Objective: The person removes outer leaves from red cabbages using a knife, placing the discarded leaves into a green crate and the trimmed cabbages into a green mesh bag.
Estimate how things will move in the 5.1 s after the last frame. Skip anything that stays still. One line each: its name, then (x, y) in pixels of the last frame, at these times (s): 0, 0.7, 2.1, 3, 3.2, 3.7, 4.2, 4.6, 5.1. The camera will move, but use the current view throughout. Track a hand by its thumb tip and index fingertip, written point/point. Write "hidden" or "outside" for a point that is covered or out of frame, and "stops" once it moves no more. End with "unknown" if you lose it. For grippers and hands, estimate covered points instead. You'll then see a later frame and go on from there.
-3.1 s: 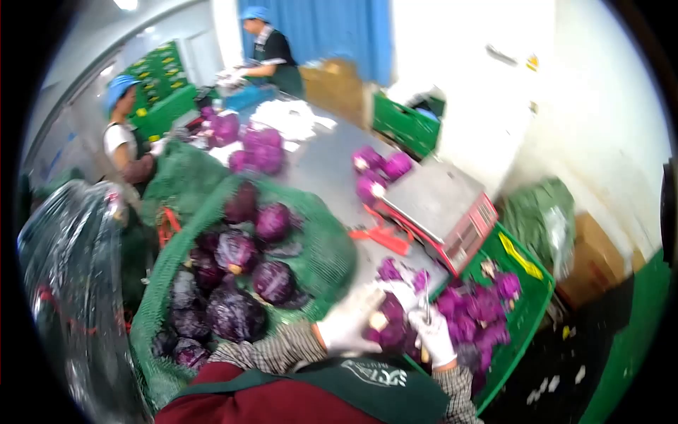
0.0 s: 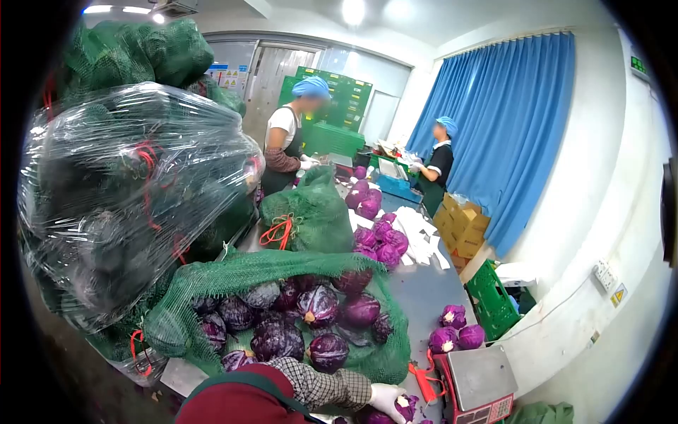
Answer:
red cabbage: (400, 408) (394, 418) outside outside outside (400, 417) (385, 417) (391, 422) (391, 422)
left hand: outside/(407, 408) (410, 422)/(410, 404) outside/(417, 398) outside/(414, 406) outside/(404, 396) outside/(401, 389) outside/(382, 390) outside/(396, 394) outside/(393, 396)
right hand: outside/(409, 423) outside outside outside outside outside outside outside outside

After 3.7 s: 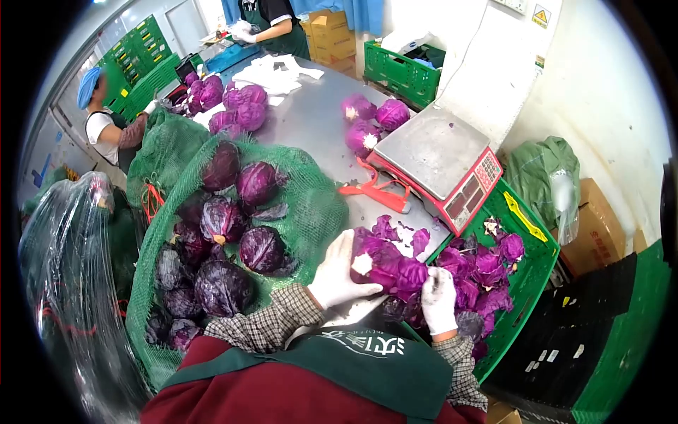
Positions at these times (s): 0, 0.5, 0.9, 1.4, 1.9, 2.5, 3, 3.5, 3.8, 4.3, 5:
red cabbage: (375, 262) (360, 274) (371, 274) (372, 272) (367, 264) (370, 281) (369, 278) (372, 284) (380, 280) (377, 283) (368, 287)
knife: hidden hidden (448, 258) (406, 257) hidden hidden (426, 248) hidden hidden hidden (361, 250)
left hand: (376, 288)/(347, 231) (357, 307)/(331, 247) (350, 302)/(347, 240) (376, 295)/(349, 242) (363, 279)/(343, 234) (384, 277)/(353, 234) (380, 271)/(353, 239) (379, 289)/(355, 244) (384, 290)/(369, 239) (379, 305)/(364, 249) (375, 287)/(374, 250)
right hand: (431, 276)/(433, 271) (457, 290)/(456, 287) (429, 282)/(435, 267) (394, 273)/(396, 272) (427, 286)/(427, 281) (393, 270)/(391, 253) (403, 270)/(409, 260) (451, 301)/(467, 281) (395, 287)/(397, 267) (402, 267)/(399, 262) (373, 273)/(370, 258)

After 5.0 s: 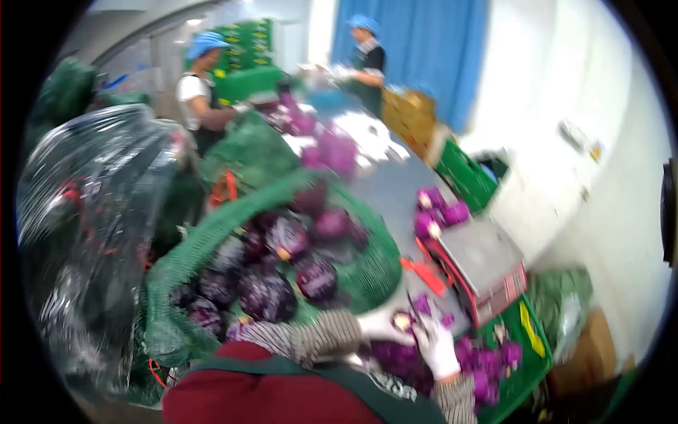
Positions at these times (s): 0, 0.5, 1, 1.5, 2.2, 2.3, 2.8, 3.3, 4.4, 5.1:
red cabbage: (400, 341) (397, 335) (418, 333) (419, 329) (416, 335) (414, 328) (408, 328) (409, 339) (419, 309) (413, 326)
knife: (413, 310) (478, 336) (436, 328) (424, 313) (436, 336) (424, 325) (469, 341) (479, 337) hidden (478, 358)
left hand: (409, 342)/(416, 315) (392, 337)/(390, 302) (409, 350)/(413, 300) (418, 346)/(417, 297) (404, 354)/(413, 303) (404, 349)/(410, 297) (396, 347)/(401, 297) (381, 350)/(418, 311) (432, 291)/(418, 297) (416, 327)/(420, 300)
right hand: (415, 330)/(417, 318) (462, 345)/(455, 347) (424, 350)/(442, 333) (426, 336)/(442, 324) (421, 353)/(442, 332) (414, 348)/(431, 329) (452, 354)/(456, 349) (457, 350)/(472, 343) (437, 341)/(450, 327) (449, 370)/(466, 363)

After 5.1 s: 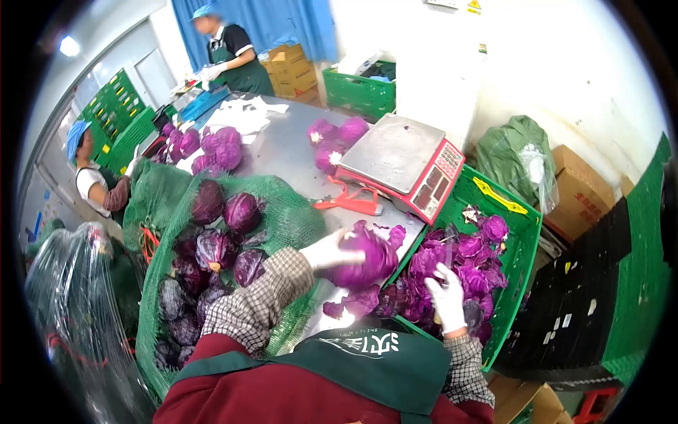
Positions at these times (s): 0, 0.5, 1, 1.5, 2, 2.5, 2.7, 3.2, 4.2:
red cabbage: (360, 260) (363, 282) (356, 281) (349, 269) (349, 267) (352, 265) (356, 276) (346, 290) (354, 280)
knife: (448, 254) (382, 272) (434, 252) (369, 262) (364, 256) (349, 237) (383, 218) (383, 236) (384, 277)
left hand: (360, 259)/(354, 231) (368, 308)/(352, 251) (349, 313)/(348, 267) (351, 296)/(326, 247) (352, 295)/(329, 249) (358, 291)/(336, 246) (354, 302)/(341, 260) (349, 292)/(324, 259) (348, 268)/(350, 259)
right hand: (426, 282)/(440, 265) (380, 305)/(394, 280) (419, 279)/(424, 267) (375, 289)/(379, 264) (362, 279)/(373, 251) (366, 255)/(364, 247) (393, 232)/(392, 248) (372, 275)/(376, 270) (370, 290)/(383, 264)

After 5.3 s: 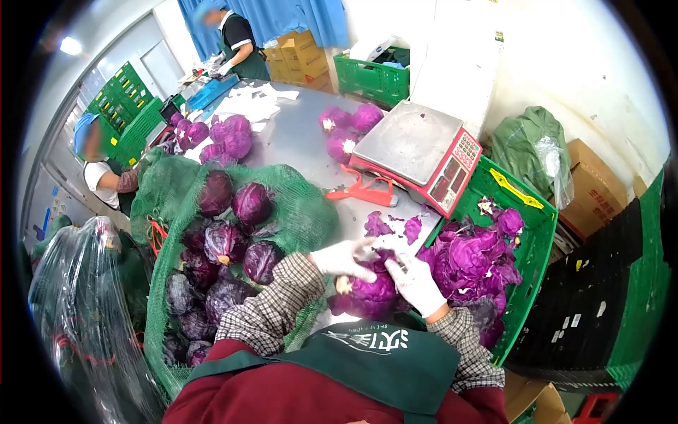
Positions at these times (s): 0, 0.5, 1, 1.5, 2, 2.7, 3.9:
red cabbage: (370, 288) (353, 276) (345, 258) (368, 277) (376, 276) (385, 276) (388, 279)
knife: hidden (442, 235) (402, 257) (404, 271) (383, 269) (389, 258) (392, 268)
left hand: (371, 280)/(375, 243) (350, 274)/(329, 252) (358, 273)/(356, 245) (374, 289)/(365, 243) (385, 285)/(365, 250) (395, 274)/(373, 254) (394, 289)/(379, 251)
right hand: (388, 264)/(390, 251) (424, 253)/(425, 261) (388, 282)/(397, 267) (395, 306)/(398, 295) (401, 293)/(404, 291) (412, 274)/(413, 273) (410, 287)/(413, 287)

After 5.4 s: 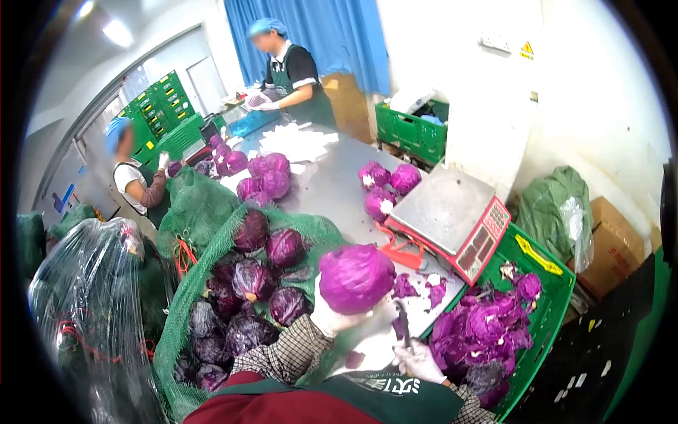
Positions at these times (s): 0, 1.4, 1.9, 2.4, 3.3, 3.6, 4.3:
red cabbage: (355, 278) hidden (281, 199) stops
knife: (404, 323) hidden (405, 285) (409, 288) (407, 290) (406, 289) (411, 312)
large dark red cabbage: (250, 335) (250, 335) (250, 335) (260, 340) (272, 349) (309, 360) (344, 328)

